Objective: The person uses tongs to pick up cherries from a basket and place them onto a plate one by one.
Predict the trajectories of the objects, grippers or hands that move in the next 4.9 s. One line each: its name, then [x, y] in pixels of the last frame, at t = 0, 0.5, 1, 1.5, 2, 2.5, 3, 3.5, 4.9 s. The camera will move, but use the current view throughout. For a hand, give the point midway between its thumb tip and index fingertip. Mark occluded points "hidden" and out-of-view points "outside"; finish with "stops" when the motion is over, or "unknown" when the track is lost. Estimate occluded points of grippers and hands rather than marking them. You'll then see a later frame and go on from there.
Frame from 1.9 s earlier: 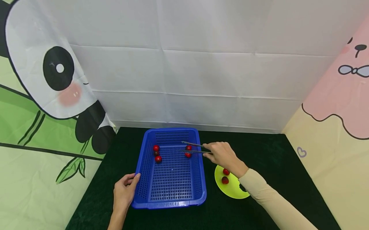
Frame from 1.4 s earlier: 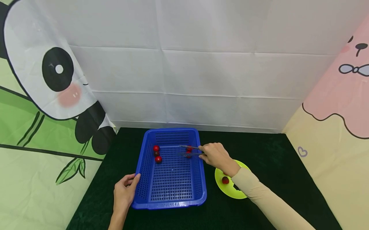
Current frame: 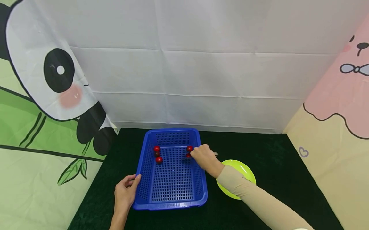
metal tongs: [194, 155] [194, 155] [194, 155] [194, 153] [197, 153] [200, 152] [204, 154] [212, 156] [235, 170]
red cherry: [189, 155] [188, 155] [186, 155] [184, 152] [184, 150] [186, 148] [190, 148] [197, 148] [218, 158]
right hand: [192, 156] [193, 156] [194, 158] [194, 156] [195, 156] [200, 156] [205, 158] [213, 161] [236, 176]

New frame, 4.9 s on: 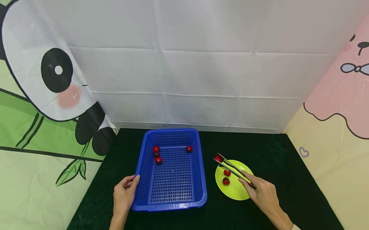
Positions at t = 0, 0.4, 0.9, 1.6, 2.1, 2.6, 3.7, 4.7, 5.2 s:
metal tongs: [235, 171] [239, 176] [247, 184] [250, 189] [250, 189] [252, 189] [254, 176] [248, 164] [246, 159]
red cherry: [218, 158] [223, 164] [231, 172] [235, 178] stops
right hand: [235, 176] [240, 182] [247, 189] [249, 193] [250, 194] [250, 194] [253, 182] [248, 169] [247, 164]

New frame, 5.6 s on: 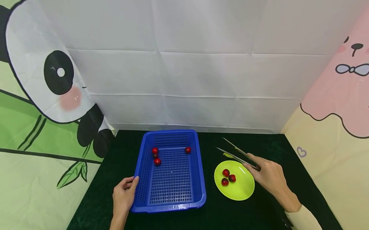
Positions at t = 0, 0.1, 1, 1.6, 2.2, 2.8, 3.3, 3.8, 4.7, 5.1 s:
metal tongs: [239, 156] [237, 154] [222, 149] [216, 147] [208, 146] [202, 145] [198, 146] [195, 146] [194, 149] [193, 149]
right hand: [240, 160] [238, 159] [223, 152] [216, 149] [208, 147] [201, 147] [197, 148] [195, 149] [192, 151] [191, 153]

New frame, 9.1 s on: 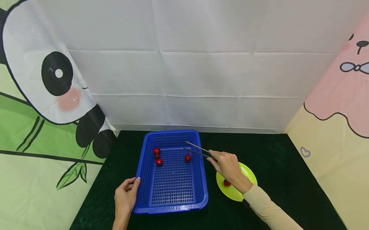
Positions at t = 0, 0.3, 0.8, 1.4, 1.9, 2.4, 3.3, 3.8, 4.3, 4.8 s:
metal tongs: [202, 151] [202, 152] [199, 153] [195, 155] [193, 156] [193, 155] [196, 154] [199, 151] [205, 152] [212, 155]
red cherry: [188, 158] [188, 158] [188, 158] [188, 158] [188, 156] [188, 155] [186, 152] [187, 146] [191, 146] [197, 147]
right hand: [203, 155] [201, 155] [198, 157] [193, 158] [192, 157] [193, 156] [197, 157] [199, 154] [206, 156] [213, 161]

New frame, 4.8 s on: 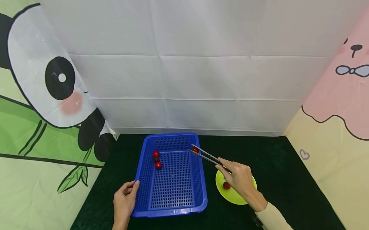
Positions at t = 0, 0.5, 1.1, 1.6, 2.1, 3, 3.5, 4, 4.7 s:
metal tongs: [210, 158] [224, 162] [240, 174] [248, 186] [250, 194] [255, 201] [257, 197] [251, 184] [238, 170]
red cherry: [196, 149] [207, 151] [223, 160] [231, 172] [233, 181] [235, 187] [234, 191] stops
right hand: [212, 163] [224, 167] [241, 180] [248, 191] [251, 200] [254, 205] [256, 201] [250, 189] [238, 174]

